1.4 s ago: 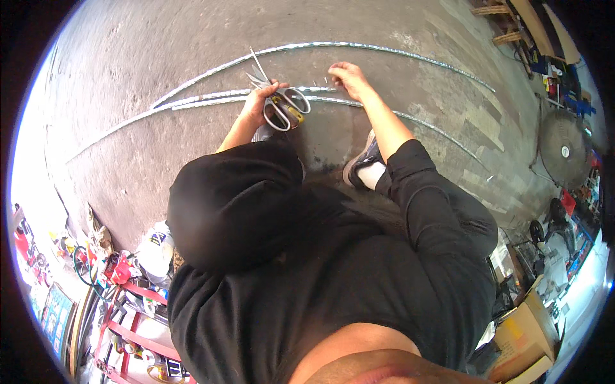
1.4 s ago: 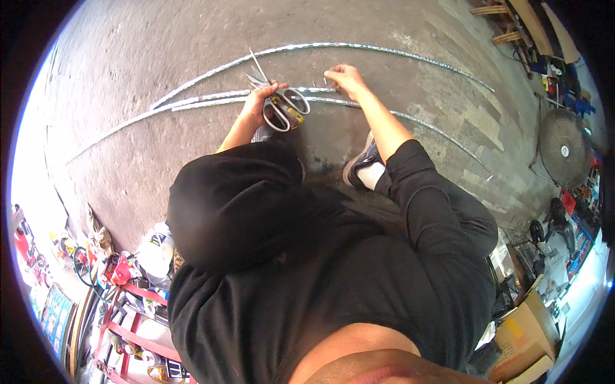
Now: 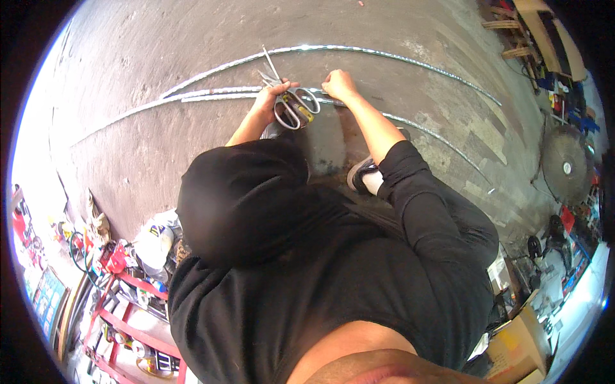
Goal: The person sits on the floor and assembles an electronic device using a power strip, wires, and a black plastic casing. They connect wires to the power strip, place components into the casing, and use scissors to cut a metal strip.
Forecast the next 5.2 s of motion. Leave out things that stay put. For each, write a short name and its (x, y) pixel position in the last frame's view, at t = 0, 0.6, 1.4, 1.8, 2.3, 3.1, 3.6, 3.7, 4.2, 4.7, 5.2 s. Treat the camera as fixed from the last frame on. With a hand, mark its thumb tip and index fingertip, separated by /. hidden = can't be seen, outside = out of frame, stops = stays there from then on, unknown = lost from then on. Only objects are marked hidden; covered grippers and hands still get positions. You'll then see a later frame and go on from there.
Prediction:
bunch of scissors, yellow utility knife and thin rod: (290, 103) outside (195, 297) hidden hidden (119, 382) hidden hidden hidden hidden hidden
handful of small metal scraps: hidden outside outside hidden hidden hidden hidden hidden (91, 368) outside outside
left hand: (286, 84)/(287, 81) outside (103, 194)/(140, 168) unknown
right hand: (322, 86)/(328, 84) outside outside unknown

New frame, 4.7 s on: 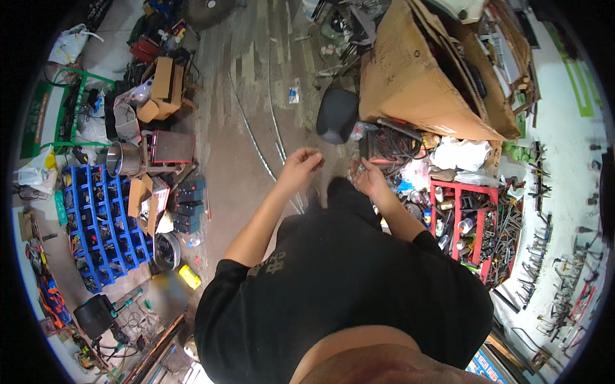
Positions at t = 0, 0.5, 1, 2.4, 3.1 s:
handful of small metal scraps: (359, 170) (331, 84) (320, 43) hidden hidden
small thin metal piece: hidden hidden (262, 25) outside outside
left hand: (318, 153)/(321, 154) (282, 66)/(285, 70) (267, 22)/(270, 26) outside outside
right hand: (363, 156)/(357, 158) (332, 73)/(327, 76) (326, 37)/(322, 38) outside outside

